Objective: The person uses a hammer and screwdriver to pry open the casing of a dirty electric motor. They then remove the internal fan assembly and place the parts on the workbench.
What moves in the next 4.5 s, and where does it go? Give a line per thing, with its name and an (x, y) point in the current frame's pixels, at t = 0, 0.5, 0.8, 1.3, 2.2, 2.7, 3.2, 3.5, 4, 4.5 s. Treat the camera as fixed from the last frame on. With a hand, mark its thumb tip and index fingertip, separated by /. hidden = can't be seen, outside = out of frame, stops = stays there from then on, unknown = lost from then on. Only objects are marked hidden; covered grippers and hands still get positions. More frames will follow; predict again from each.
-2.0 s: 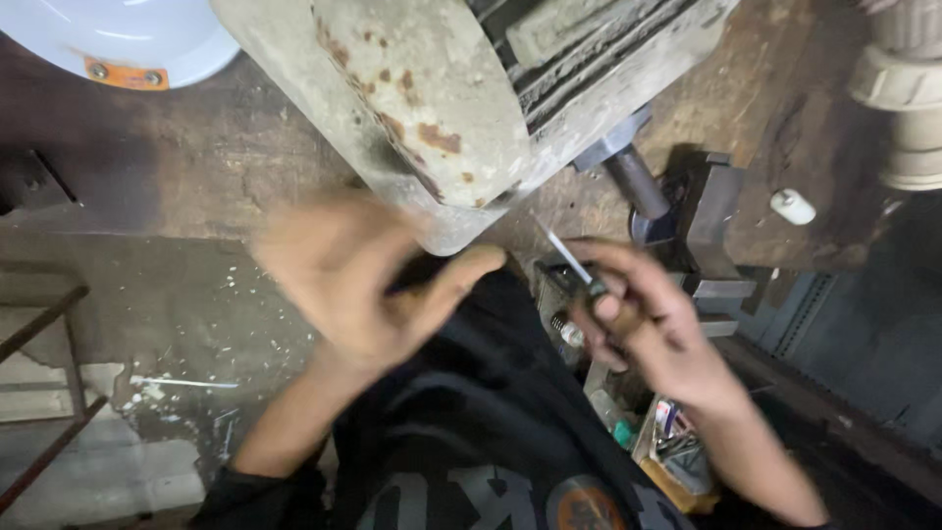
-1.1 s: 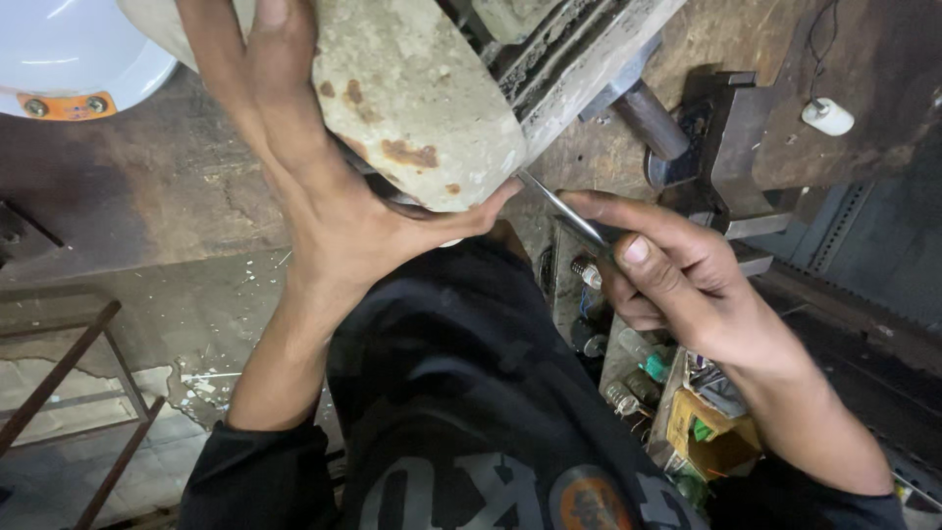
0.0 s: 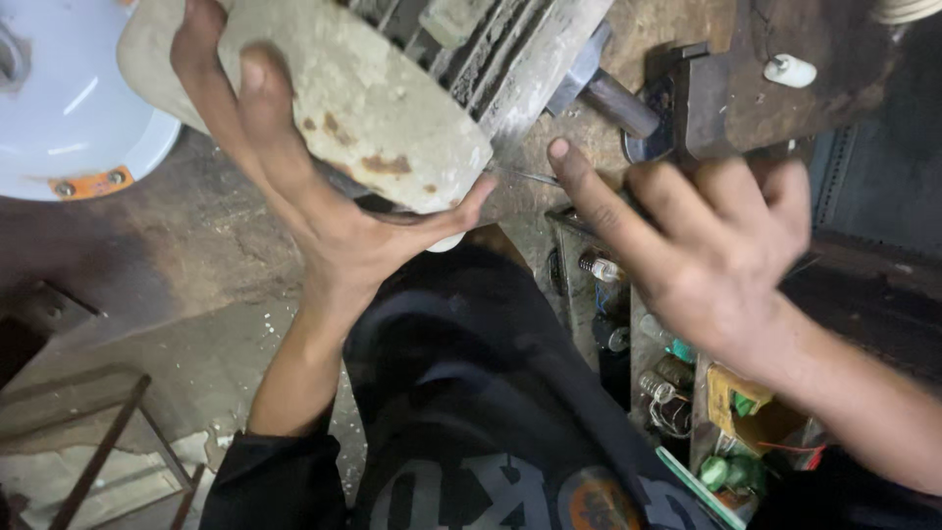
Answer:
small green screwdriver: (567, 184) (582, 177) (549, 198) (555, 163) (565, 153) (570, 135) (534, 125) (529, 130) (518, 123) hidden
rusty round fan cover: (375, 110) (373, 113) (364, 93) (366, 96) (338, 174) (333, 178) (326, 162) (325, 164) (319, 113) (297, 151)
left hand: (460, 192)/(268, 105) (463, 190)/(268, 100) (465, 200)/(263, 109) (438, 182)/(264, 88) (440, 215)/(279, 170) (444, 203)/(262, 133) (428, 216)/(222, 79) (428, 222)/(206, 99) (417, 194)/(187, 48) (376, 226)/(138, 65)
right hand: (610, 192)/(582, 154) (561, 190)/(562, 172) (488, 182)/(513, 145) (493, 153)/(507, 139) (508, 142)/(526, 127) (555, 131)/(564, 121) (525, 122)/(534, 107) (519, 127)/(531, 109) (515, 130)/(524, 112) (513, 132)/(522, 99)

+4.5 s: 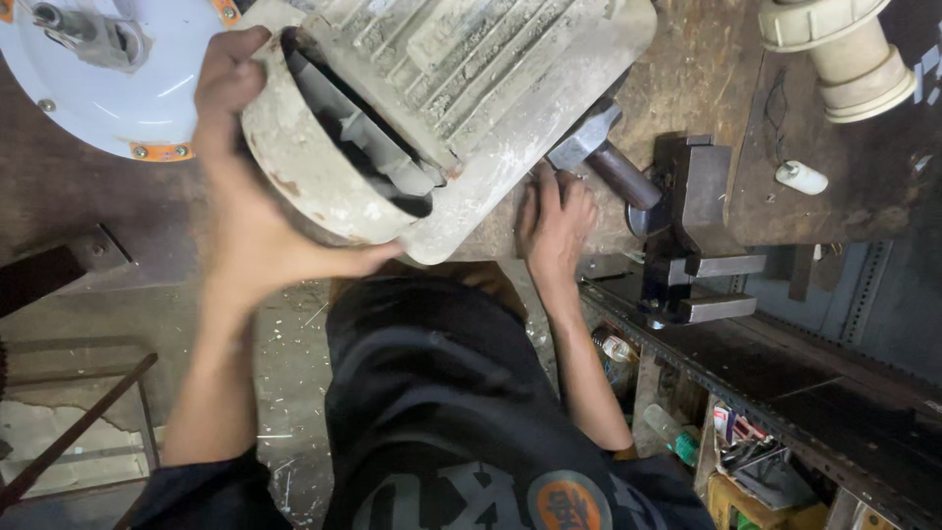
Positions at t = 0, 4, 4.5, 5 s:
rusty round fan cover: (327, 155) (360, 80) (152, 310) (269, 203)
dirty electric pump motor with plastic base: (456, 52) hidden hidden (478, 6)
left hand: (382, 235)/(228, 69) (442, 182)/(222, 31) (236, 350)/outside (335, 242)/(210, 191)

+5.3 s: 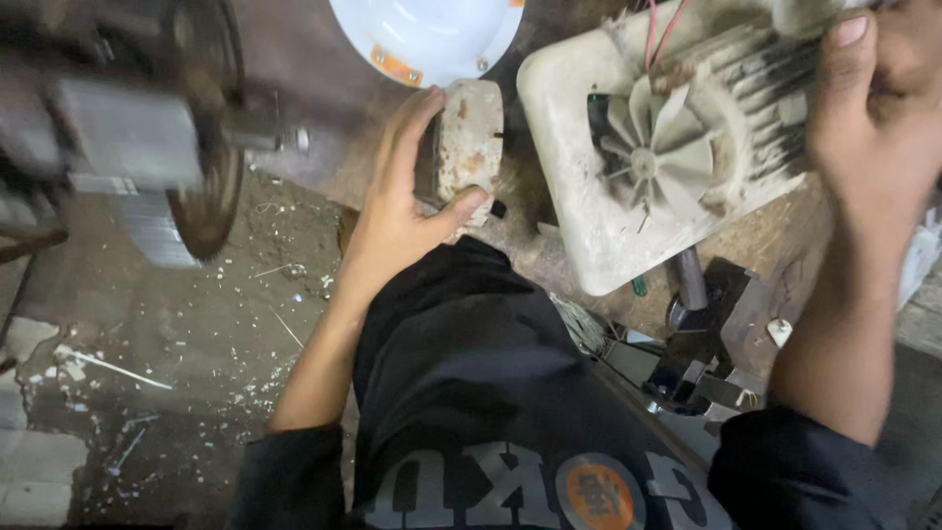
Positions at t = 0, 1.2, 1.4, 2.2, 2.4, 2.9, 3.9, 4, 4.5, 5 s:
rusty round fan cover: (464, 152) (442, 134) stops
dirty electric pump motor with plastic base: (736, 118) (749, 129) (741, 127) (838, 94) (842, 100) (873, 81) (905, 67) (906, 68) (907, 68) (909, 75)
left hand: (475, 199)/(432, 97) (612, 251)/(602, 89) (603, 250)/(611, 89) (672, 243)/(719, 114) (689, 232)/(736, 102) (733, 181)/(829, 43) (830, 116)/outside (864, 88)/outside (916, 62)/(924, 34) outside/(916, 40)
right hand: (864, 31)/(844, 102) (877, 49)/(854, 125) (883, 31)/(851, 110) outside outside outside outside outside outside outside

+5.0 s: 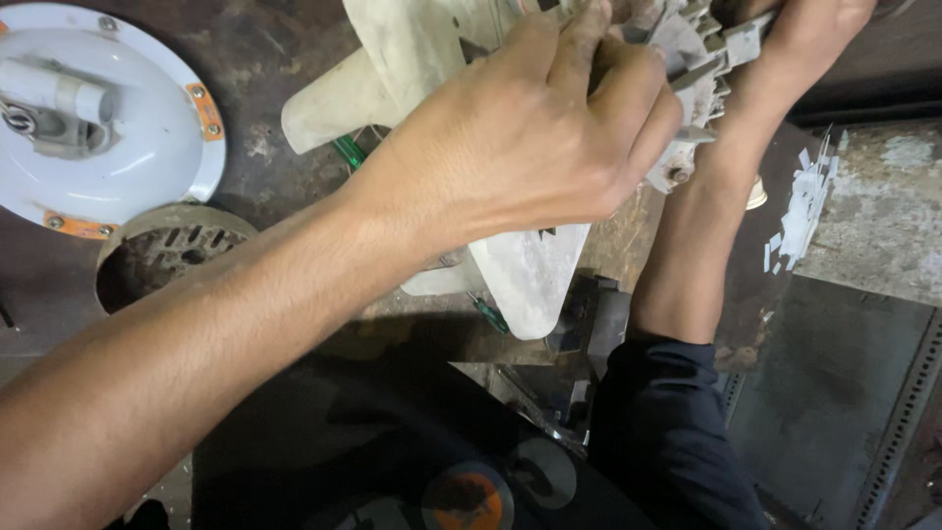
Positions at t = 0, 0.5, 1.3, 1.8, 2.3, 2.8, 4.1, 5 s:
dirty electric pump motor with plastic base: (655, 74) (657, 65) (568, 107) (515, 126) (460, 181) (454, 205) (510, 188) (457, 218)
left hand: (618, 77)/(574, 75) (589, 105)/(641, 22) (333, 281)/(338, 243) (351, 305)/(338, 260) (404, 315)/(398, 286) (287, 303)/(285, 288) (402, 302)/(422, 255) (299, 144)/(284, 132)
right hand: outside/(742, 29) outside outside/(676, 70) (632, 14)/(613, 94) (495, 121)/(521, 172) (500, 130)/(542, 175) (587, 193)/(602, 211) (519, 160)/(560, 195)

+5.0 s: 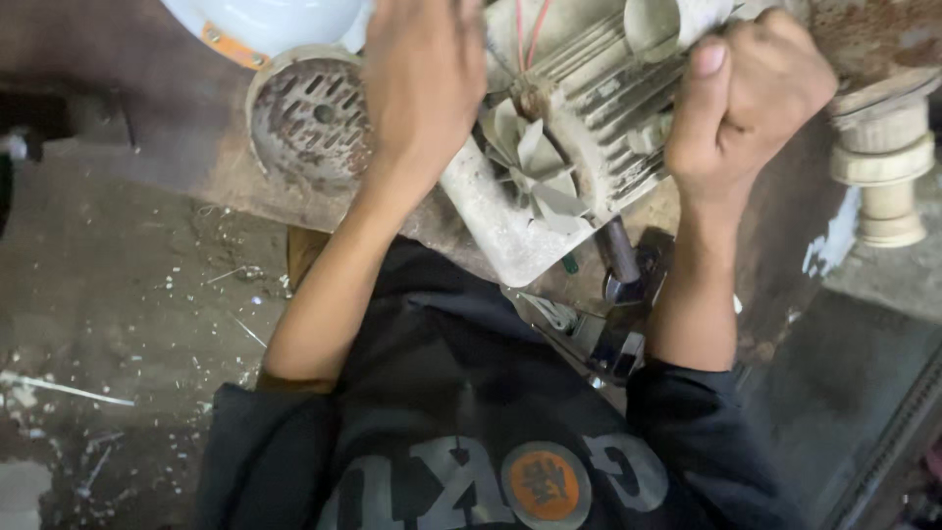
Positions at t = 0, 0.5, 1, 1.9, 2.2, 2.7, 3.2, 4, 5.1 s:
dirty electric pump motor with plastic base: (611, 118) (631, 142) (637, 136) (676, 178) (674, 170) (664, 142) (684, 135) (867, 80) (774, 132)
right hand: (715, 54)/(719, 113) (618, 134)/(690, 123) (653, 198)/(698, 139) (641, 237)/(699, 231) (650, 224)/(705, 212) (683, 191)/(738, 169) (686, 212)/(735, 177) (877, 133)/(825, 137) (774, 170)/(749, 139)

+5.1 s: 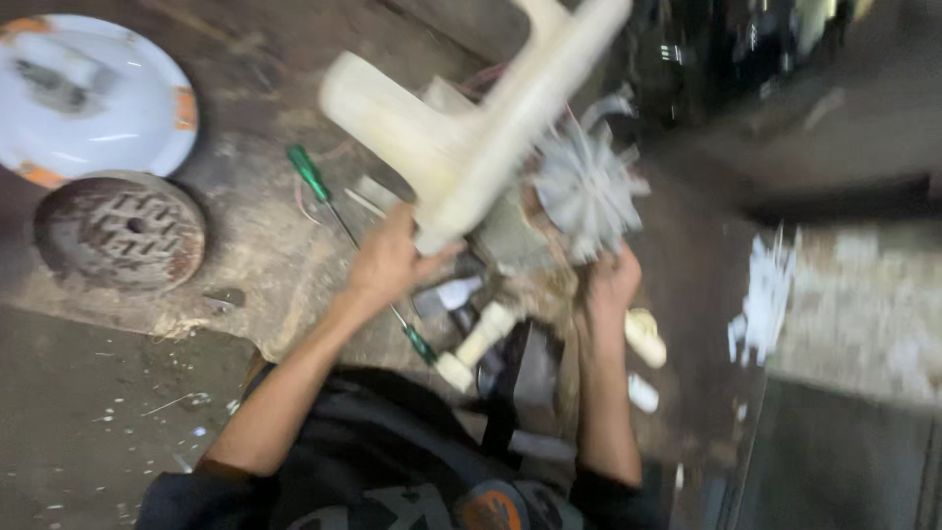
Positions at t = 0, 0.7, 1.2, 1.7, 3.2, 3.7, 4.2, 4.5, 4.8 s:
dirty electric pump motor with plastic base: (552, 213) (536, 233) stops
long green screwdriver: (324, 199) (324, 199) (332, 236) (344, 246) (17, 408) (91, 331) (55, 354) (313, 313) (367, 274)
left hand: (457, 252)/(425, 211) (293, 208)/(299, 191) (290, 216)/(308, 204) (390, 252)/(359, 214) outside outside (122, 309)/(117, 285) (358, 287)/(335, 253) (402, 264)/(391, 220)
right hand: (604, 251)/(592, 229) (470, 378)/(478, 360) (478, 308)/(486, 293) (458, 312)/(467, 270) unknown

